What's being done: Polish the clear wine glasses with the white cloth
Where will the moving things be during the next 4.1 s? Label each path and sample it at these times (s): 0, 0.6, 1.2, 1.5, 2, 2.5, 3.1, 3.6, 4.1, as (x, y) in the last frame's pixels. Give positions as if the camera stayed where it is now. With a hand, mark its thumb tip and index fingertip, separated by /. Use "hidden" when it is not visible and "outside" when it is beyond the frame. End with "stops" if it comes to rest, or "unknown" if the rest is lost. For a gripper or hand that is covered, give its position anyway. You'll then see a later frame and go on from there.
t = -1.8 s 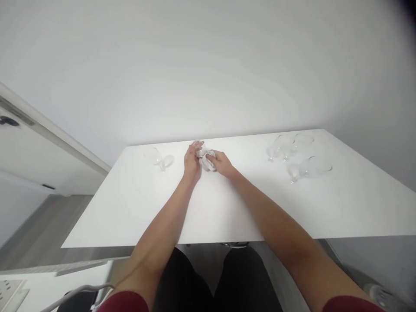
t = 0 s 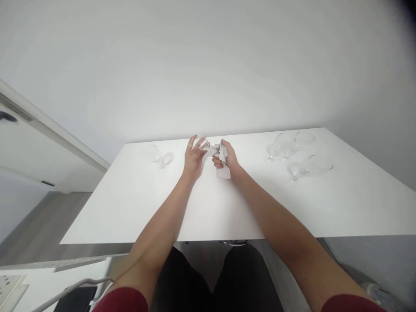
clear wine glass: (203, 146) (199, 146) (195, 149) (193, 148) (212, 148) (242, 156) (280, 164) (283, 156) (283, 156)
white cloth: (222, 159) (217, 159) (211, 160) (217, 156) (217, 161) (243, 173) (279, 190) hidden hidden
left hand: (200, 146)/(196, 136) (188, 142)/(197, 141) (184, 141)/(195, 140) (187, 142)/(191, 138) (213, 153)/(207, 139) (216, 151)/(215, 141) (213, 148)/(220, 152) stops
right hand: (222, 136)/(218, 151) (217, 141)/(217, 150) (211, 149)/(213, 153) (217, 146)/(219, 149) (212, 162)/(213, 157) unknown

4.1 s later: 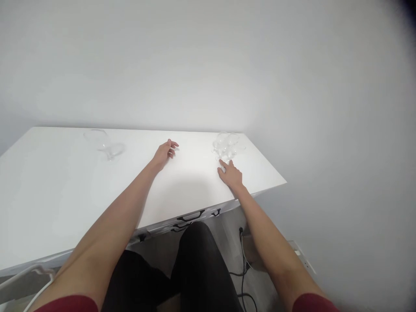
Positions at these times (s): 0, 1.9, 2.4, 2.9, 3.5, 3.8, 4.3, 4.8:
clear wine glass: (101, 144) (134, 131) (162, 137) (149, 137) (158, 139) (160, 136) stops
white cloth: hidden hidden (173, 155) (171, 147) (163, 147) (167, 145) stops
right hand: (220, 168)/(222, 160) (145, 124)/(146, 132) (174, 136)/(173, 143) (172, 141)/(176, 138) (159, 154)/(155, 143) (166, 145)/(161, 144) (164, 144)/(162, 141) (166, 143)/(165, 142)

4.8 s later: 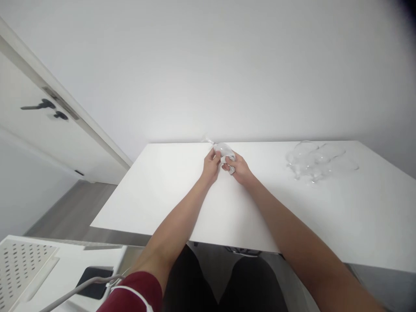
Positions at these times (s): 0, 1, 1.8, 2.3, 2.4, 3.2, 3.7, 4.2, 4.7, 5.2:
clear wine glass: (220, 149) (220, 149) (222, 149) (219, 150) (219, 150) (219, 150) (233, 154) (237, 156) (214, 151) (211, 150)
white cloth: (227, 159) (228, 159) (228, 157) (226, 158) (227, 157) (228, 158) (242, 154) (243, 153) (237, 151) (229, 156)
left hand: (221, 150)/(221, 148) (223, 151)/(221, 144) (220, 150)/(220, 143) (220, 150)/(219, 145) (222, 151)/(220, 145) (220, 150)/(217, 145) (226, 152)/(228, 149) (238, 167)/(239, 163) (226, 153)/(218, 150) (225, 152)/(215, 152)
right hand: (224, 157)/(223, 156) (231, 151)/(225, 153) (224, 158)/(222, 151) (222, 159)/(220, 153) (226, 156)/(221, 153) (229, 155)/(223, 153) (247, 145)/(245, 154) (258, 142)/(247, 147) (242, 149)/(245, 146) (233, 154)/(238, 155)

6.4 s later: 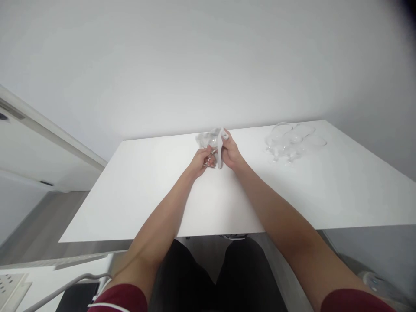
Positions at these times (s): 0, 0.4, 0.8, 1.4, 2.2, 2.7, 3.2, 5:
clear wine glass: (212, 143) (217, 144) (214, 146) (216, 144) (209, 147) (209, 147) (203, 144) (194, 144)
white cloth: (215, 144) (221, 143) (218, 143) (215, 143) (209, 152) stops
left hand: (212, 143)/(214, 155) (218, 149)/(214, 164) (219, 151)/(214, 163) (217, 149)/(216, 155) (201, 140)/(204, 136) (201, 144)/(197, 138) (201, 139)/(203, 137) (185, 136)/(199, 138)
right hand: (219, 137)/(220, 133) (214, 141)/(219, 135) (216, 140)/(217, 138) (210, 140)/(213, 141) (203, 148)/(204, 143) (202, 149)/(203, 145) (207, 142)/(201, 145) (206, 149)/(207, 147)

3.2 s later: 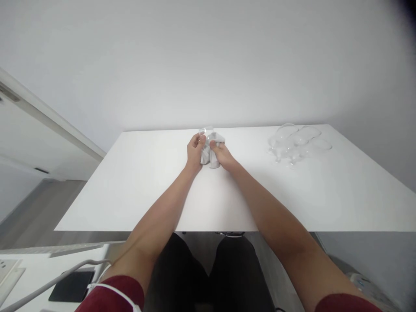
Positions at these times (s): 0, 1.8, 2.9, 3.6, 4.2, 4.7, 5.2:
clear wine glass: (206, 140) (196, 140) (198, 137) (200, 136) stops
white cloth: (213, 149) (211, 149) (218, 149) (215, 141) (222, 137) (222, 139) (218, 145)
left hand: (204, 135)/(206, 134) (188, 131)/(202, 135) (192, 131)/(200, 131) (199, 132)/(201, 126) (199, 133)/(204, 125) (198, 131)/(202, 125) (200, 131)/(201, 124)
right hand: (210, 139)/(204, 141) (209, 146)/(210, 144) (218, 141)/(216, 141) (215, 138)/(219, 133) (220, 136)/(219, 136) (218, 135)/(219, 137) (215, 137)/(216, 140)

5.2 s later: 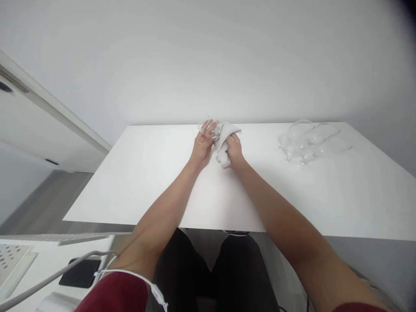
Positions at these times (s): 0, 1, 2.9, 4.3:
clear wine glass: (210, 130) (210, 132) (208, 135) (203, 138)
white cloth: (226, 140) (226, 141) hidden (216, 152)
left hand: (207, 125)/(208, 118) (209, 127)/(211, 124) (208, 130)/(212, 124) (200, 133)/(203, 139)

